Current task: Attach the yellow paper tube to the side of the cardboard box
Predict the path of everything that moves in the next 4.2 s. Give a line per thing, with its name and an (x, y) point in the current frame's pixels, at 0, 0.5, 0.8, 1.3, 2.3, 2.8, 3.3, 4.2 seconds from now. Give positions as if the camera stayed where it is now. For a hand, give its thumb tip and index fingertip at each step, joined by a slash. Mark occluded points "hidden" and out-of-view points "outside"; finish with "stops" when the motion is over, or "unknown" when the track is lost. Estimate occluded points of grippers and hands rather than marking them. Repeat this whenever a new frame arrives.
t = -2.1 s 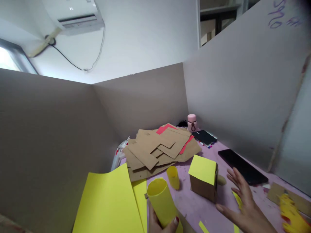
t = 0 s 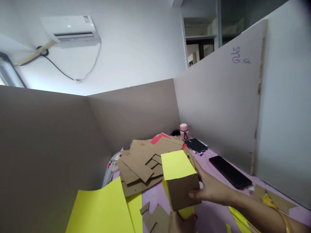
long yellow paper tube: (186, 213) (187, 215) (187, 216) (190, 204) (157, 198) (136, 195) (139, 192) (146, 189)
cardboard box with yellow top: (181, 179) (180, 180) (180, 180) (184, 174) (186, 165) (163, 174) stops
left hand: (195, 217)/(189, 203) (197, 221)/(189, 204) (196, 223)/(188, 203) (196, 206)/(188, 181) (164, 204)/(156, 189) (132, 209)/(136, 187) (132, 202)/(143, 185) (145, 200)/(150, 182)
right hand: (189, 197)/(187, 151) (190, 199)/(188, 153) (189, 198)/(188, 153) (191, 188)/(190, 149) (190, 175)/(193, 145) (168, 186)/(171, 154) stops

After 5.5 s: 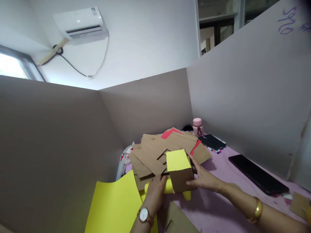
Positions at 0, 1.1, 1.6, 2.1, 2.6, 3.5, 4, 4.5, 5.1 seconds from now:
long yellow paper tube: (162, 187) (157, 183) (155, 180) (155, 181) (155, 181) (154, 182) (156, 183) (156, 182) (153, 179)
left hand: (161, 192)/(168, 179) (155, 192)/(163, 176) (152, 188)/(162, 173) (153, 188)/(164, 173) (152, 189)/(164, 173) (156, 188)/(164, 175) (158, 193)/(165, 177) (156, 191)/(165, 175) (151, 183)/(162, 171)
right hand: (187, 185)/(186, 151) (187, 184)/(187, 151) (186, 185)/(186, 150) (187, 185)/(186, 150) (188, 188)/(186, 151) (187, 189)/(187, 154) (186, 188)/(188, 156) (186, 189)/(188, 155) (186, 191)/(187, 152)

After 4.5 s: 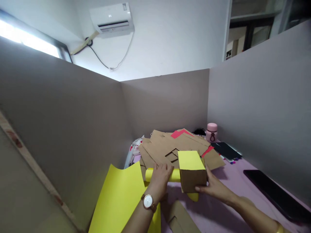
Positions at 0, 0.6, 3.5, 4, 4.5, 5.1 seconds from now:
left hand: (163, 183)/(173, 171) (159, 175)/(170, 166) (162, 182)/(172, 170) stops

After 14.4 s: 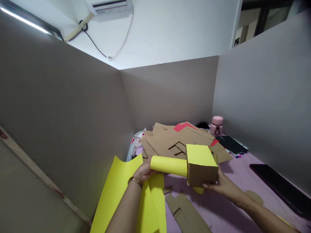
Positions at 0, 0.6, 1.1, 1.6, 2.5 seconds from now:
long yellow paper tube: (169, 166) (168, 165) (165, 163) (164, 162) (164, 165)
cardboard box with yellow top: (202, 166) (200, 165) (197, 164) (195, 162) (190, 162)
left hand: (160, 156)/(163, 157) (160, 159)/(163, 157) (162, 160)/(163, 153) (163, 160)/(160, 151) (162, 161)/(159, 152)
right hand: (203, 182)/(208, 155) (202, 182)/(208, 154) (202, 183)/(207, 150) (202, 188)/(207, 150) (207, 189)/(211, 155)

